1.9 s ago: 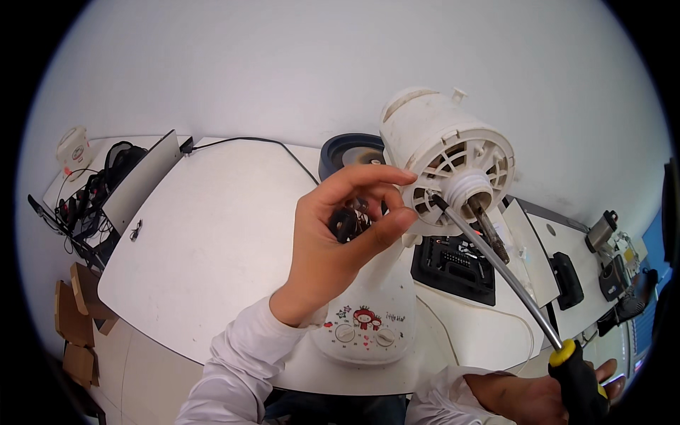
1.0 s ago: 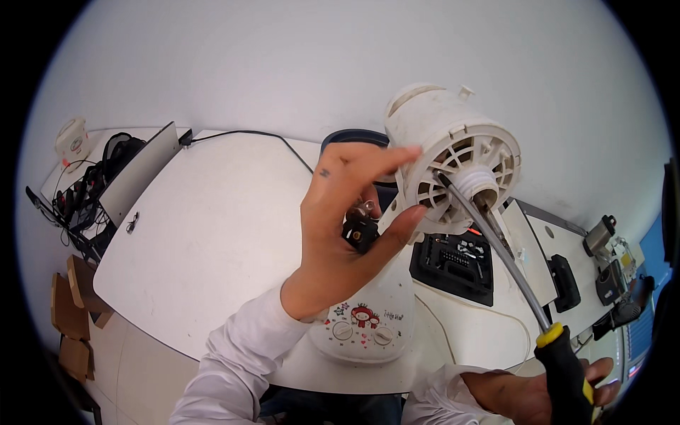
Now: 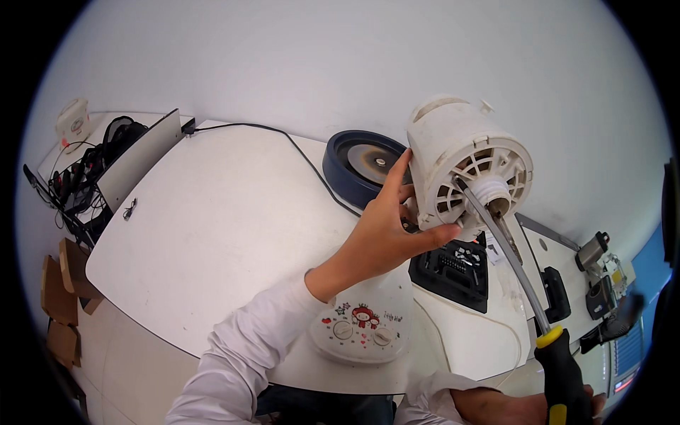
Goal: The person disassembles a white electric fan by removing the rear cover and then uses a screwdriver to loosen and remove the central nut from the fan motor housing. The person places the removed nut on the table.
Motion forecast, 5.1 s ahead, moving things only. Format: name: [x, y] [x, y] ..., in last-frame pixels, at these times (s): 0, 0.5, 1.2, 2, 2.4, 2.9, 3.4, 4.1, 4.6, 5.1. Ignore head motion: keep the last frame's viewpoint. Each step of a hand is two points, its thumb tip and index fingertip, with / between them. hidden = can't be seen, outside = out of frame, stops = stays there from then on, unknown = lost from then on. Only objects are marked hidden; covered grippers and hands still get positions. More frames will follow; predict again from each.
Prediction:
black and yellow screwdriver: [541, 318] [554, 316] [557, 315] [552, 315] [550, 317] [560, 311] [559, 312] [555, 317] [556, 315] [548, 323]

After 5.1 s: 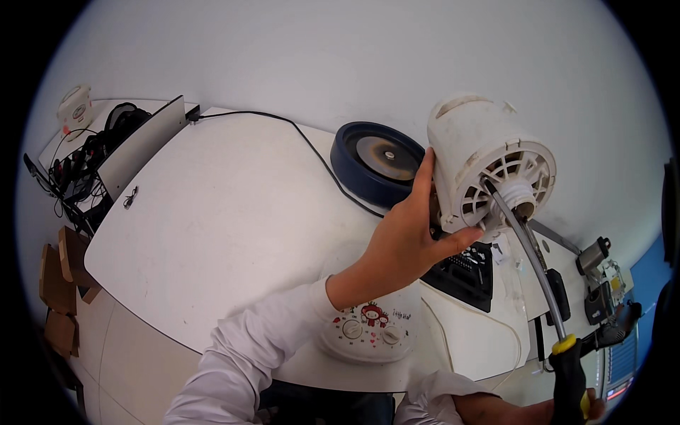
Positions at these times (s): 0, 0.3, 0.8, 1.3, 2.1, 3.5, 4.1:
black and yellow screwdriver: [559, 325] [564, 327] [571, 319] [573, 318] [569, 325] [559, 335] [562, 334]

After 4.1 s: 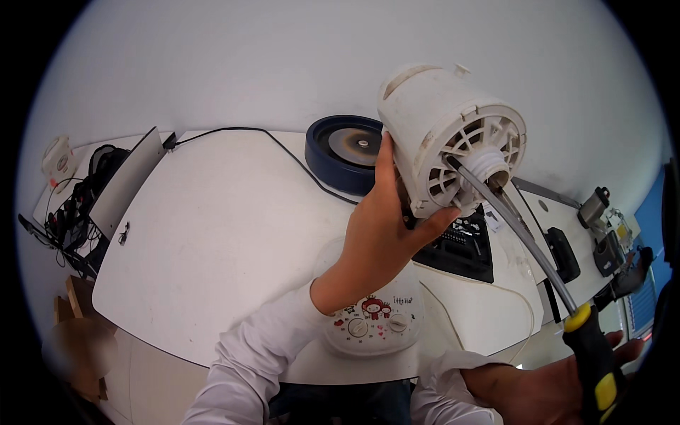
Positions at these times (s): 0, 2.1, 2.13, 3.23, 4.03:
black and yellow screwdriver: [567, 300] [559, 307] [555, 305] [531, 315] [513, 320]
white electric fan motor housing: [450, 139] [437, 147] [435, 147] [434, 141] [431, 140]
small black and metal part: hidden [395, 208] [393, 207] [383, 208] [378, 207]
left hand: [452, 212]/[382, 135] [443, 214]/[358, 122] [443, 214]/[358, 123] [434, 210]/[355, 119] [429, 206]/[352, 115]

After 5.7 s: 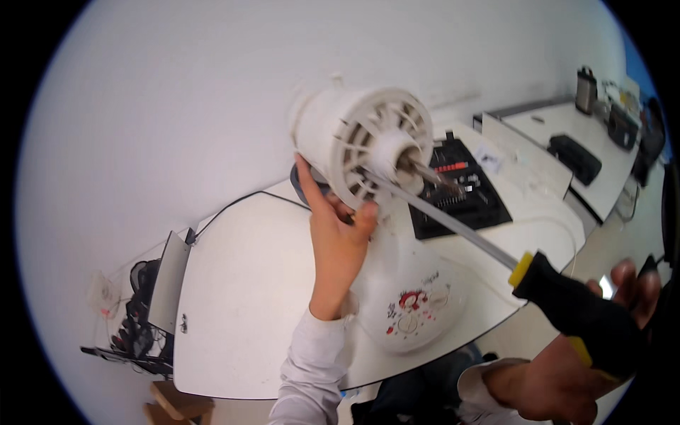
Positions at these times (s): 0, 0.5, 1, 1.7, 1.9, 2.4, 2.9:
black and yellow screwdriver: [500, 256] [500, 253] [499, 249] [498, 264] [500, 268] [484, 278] [509, 280]
white electric fan motor housing: [361, 143] [367, 146] [368, 144] [368, 145] [371, 144] [365, 144] [377, 139]
left hand: [382, 197]/[297, 159] [390, 197]/[301, 161] [390, 200]/[303, 162] [391, 204]/[301, 163] [395, 202]/[304, 160] [385, 204]/[297, 162] [402, 195]/[306, 152]

